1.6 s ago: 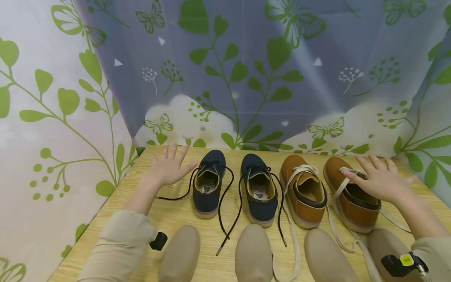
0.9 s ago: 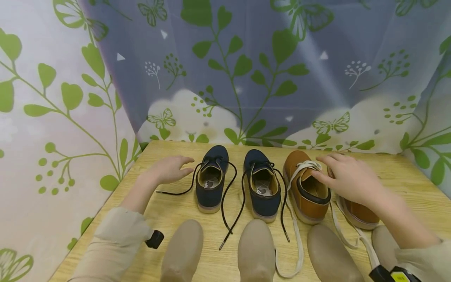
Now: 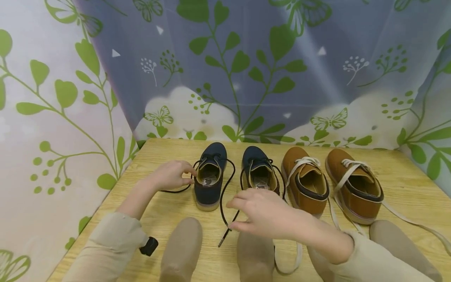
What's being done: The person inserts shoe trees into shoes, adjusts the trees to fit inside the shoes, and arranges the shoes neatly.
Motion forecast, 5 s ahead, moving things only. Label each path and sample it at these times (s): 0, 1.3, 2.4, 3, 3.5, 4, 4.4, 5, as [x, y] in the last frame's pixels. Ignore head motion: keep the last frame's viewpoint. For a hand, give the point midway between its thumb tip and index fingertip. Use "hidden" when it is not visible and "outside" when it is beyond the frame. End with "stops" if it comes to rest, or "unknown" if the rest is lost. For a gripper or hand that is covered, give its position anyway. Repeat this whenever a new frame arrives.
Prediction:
beige insole: [181, 251] [181, 251] [181, 251] [190, 238] [194, 241] [200, 244] [205, 237] [210, 216]
right hand: [229, 212] [181, 252] [179, 268] [181, 261] [185, 252] [191, 247] [202, 237] [213, 217]

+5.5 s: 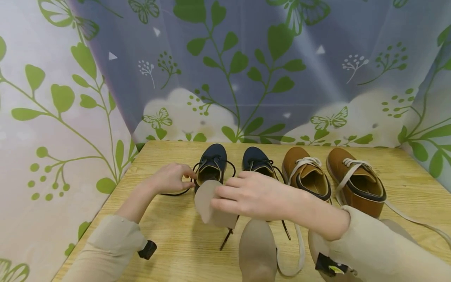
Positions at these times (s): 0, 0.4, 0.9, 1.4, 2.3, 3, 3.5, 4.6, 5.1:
beige insole: [211, 206] [214, 189] [211, 180] [209, 180] [207, 179] [207, 177] [204, 175] stops
right hand: [221, 196] [222, 179] [218, 168] [212, 168] [208, 169] [207, 166] [203, 173] stops

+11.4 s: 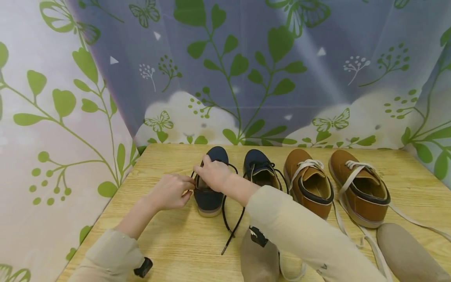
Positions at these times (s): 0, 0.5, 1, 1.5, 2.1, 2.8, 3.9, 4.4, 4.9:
beige insole: [202, 184] [203, 183] [203, 185] [203, 186] [203, 185] [204, 185] [207, 182] [209, 181] [213, 177]
right hand: [204, 173] [206, 173] [205, 175] [205, 172] [205, 173] [207, 172] [209, 177] [212, 180] [229, 193]

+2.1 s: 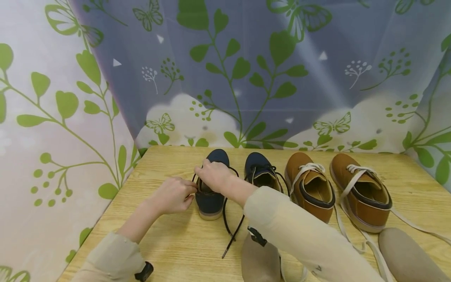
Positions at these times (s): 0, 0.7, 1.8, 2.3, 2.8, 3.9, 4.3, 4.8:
beige insole: [204, 187] [205, 188] [209, 185] [211, 184] [216, 181] stops
left hand: [196, 192] [196, 193] [202, 191] [202, 193] [202, 193] [201, 193] [202, 193] [207, 193]
right hand: [206, 175] [208, 174] [210, 179] [213, 182] [230, 195] [251, 257] [261, 267] [261, 262]

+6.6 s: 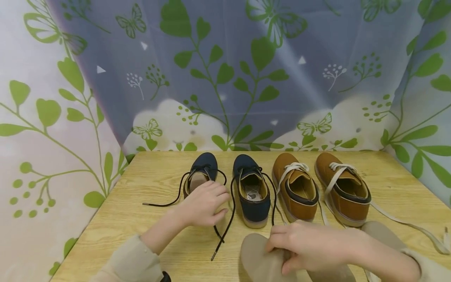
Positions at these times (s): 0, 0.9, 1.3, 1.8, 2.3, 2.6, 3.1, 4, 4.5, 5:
beige insole: [264, 259] [285, 209] [277, 198] [266, 194] [261, 191] [259, 190] [257, 187] [253, 186] stops
left hand: [228, 201] [242, 203] [242, 204] [241, 205] [240, 206] stops
right hand: [272, 258] [292, 205] [282, 192] [268, 186] [264, 184] [261, 182] [258, 179] [255, 180] stops

